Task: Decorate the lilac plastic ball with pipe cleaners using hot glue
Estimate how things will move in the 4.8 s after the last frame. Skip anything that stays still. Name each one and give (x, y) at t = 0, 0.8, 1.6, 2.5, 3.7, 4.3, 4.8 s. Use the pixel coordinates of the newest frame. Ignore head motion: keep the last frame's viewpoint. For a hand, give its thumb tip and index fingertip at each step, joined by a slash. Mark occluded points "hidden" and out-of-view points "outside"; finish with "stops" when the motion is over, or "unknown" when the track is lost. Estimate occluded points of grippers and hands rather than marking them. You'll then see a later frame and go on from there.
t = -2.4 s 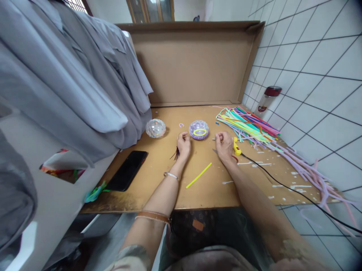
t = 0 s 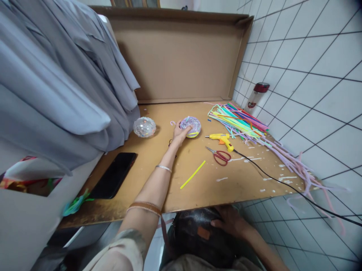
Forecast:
yellow hot glue gun: (223, 139) (222, 138) (230, 137) stops

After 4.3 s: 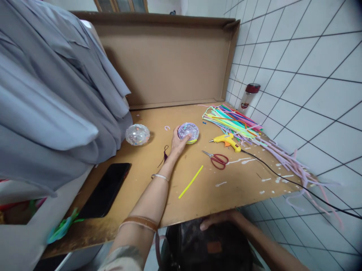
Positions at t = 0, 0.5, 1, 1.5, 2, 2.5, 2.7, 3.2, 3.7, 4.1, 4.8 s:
left hand: (190, 135)/(181, 126) (191, 135)/(181, 126) (190, 135)/(181, 126) (191, 135)/(181, 126) (182, 128)/(183, 125) (184, 130)/(181, 124) (186, 130)/(183, 125) (181, 128)/(180, 123) (181, 128)/(181, 124) (182, 128)/(181, 124) (186, 130)/(182, 124)

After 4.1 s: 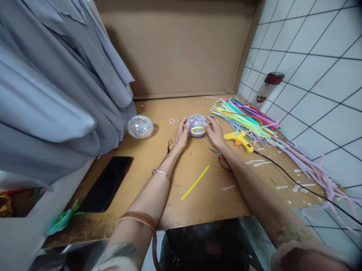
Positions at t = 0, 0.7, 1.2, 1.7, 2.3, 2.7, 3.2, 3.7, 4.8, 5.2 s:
left hand: (188, 122)/(188, 117) (193, 124)/(189, 118) (193, 126)/(188, 117) (192, 125)/(187, 118) (191, 124)/(187, 118) (191, 124)/(187, 118) (191, 123)/(189, 120) (189, 122)/(186, 125) (196, 128)/(190, 118) (198, 133)/(189, 119)
right hand: (203, 123)/(202, 117) (203, 124)/(203, 117) (202, 126)/(202, 117) (202, 125)/(203, 117) (201, 125)/(202, 118) (201, 125)/(202, 118) (204, 123)/(203, 120) (202, 125)/(204, 122) (200, 126)/(202, 120) (199, 130)/(201, 120)

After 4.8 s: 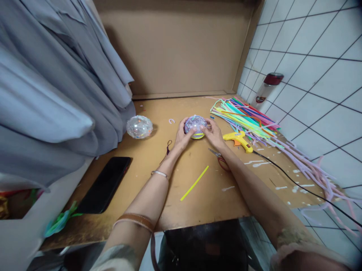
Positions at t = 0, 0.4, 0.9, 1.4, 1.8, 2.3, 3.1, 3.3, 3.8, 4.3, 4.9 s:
left hand: (195, 128)/(189, 118) (197, 133)/(188, 119) (197, 132)/(189, 119) (196, 129)/(189, 118) (196, 131)/(190, 118) (199, 136)/(189, 118) (196, 131)/(188, 117) (190, 126)/(186, 117) stops
right hand: (200, 127)/(202, 120) (199, 130)/(201, 120) (199, 130)/(201, 120) (200, 127)/(202, 119) (201, 125)/(202, 120) (202, 124)/(203, 120) (203, 124)/(204, 119) (204, 123)/(204, 119) (208, 122)/(206, 120) (213, 121)/(210, 122) (262, 109)/(259, 111)

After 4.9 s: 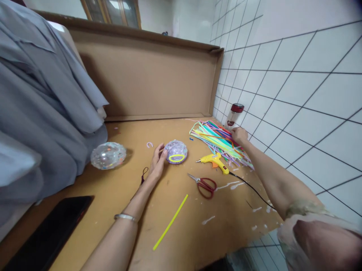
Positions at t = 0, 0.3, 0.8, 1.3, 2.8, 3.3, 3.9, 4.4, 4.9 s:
red pipe cleaner: hidden (221, 130) (225, 124) (243, 84) (188, 135) (191, 133) (192, 133) (187, 135) (183, 138)
left hand: (165, 150)/(163, 144) (164, 150)/(163, 144) (164, 149)/(163, 144) (161, 148)/(162, 144) (161, 155)/(165, 146) (173, 155)/(179, 156) (176, 158)/(180, 165) (166, 155)/(166, 165) (163, 155)/(161, 165)
right hand: (232, 131)/(231, 133) (231, 133)/(231, 133) (233, 130)/(236, 128) (247, 110)/(244, 106) (196, 145)/(192, 151) (197, 143)/(194, 148) (197, 144)/(194, 147) (192, 146)/(194, 148) (189, 149)/(193, 140)

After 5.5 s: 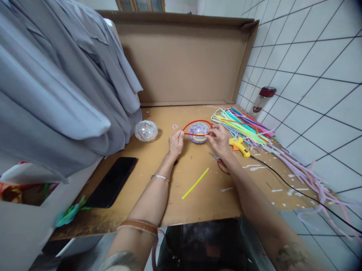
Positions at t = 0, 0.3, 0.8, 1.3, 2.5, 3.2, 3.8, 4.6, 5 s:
left hand: (185, 131)/(181, 140) (184, 130)/(182, 140) (183, 132)/(183, 140) (181, 128)/(184, 135) (182, 126)/(185, 134) (184, 129)/(186, 134) (184, 131)/(186, 136) (182, 131)/(185, 136) (185, 134)/(187, 139)
right hand: (205, 134)/(205, 134) (206, 136)/(204, 135) (209, 131)/(210, 135) (208, 132)/(209, 135) (206, 132)/(206, 133) (210, 128)/(210, 130) (210, 131)/(210, 128) (210, 132)/(209, 130) (211, 137)/(210, 135)

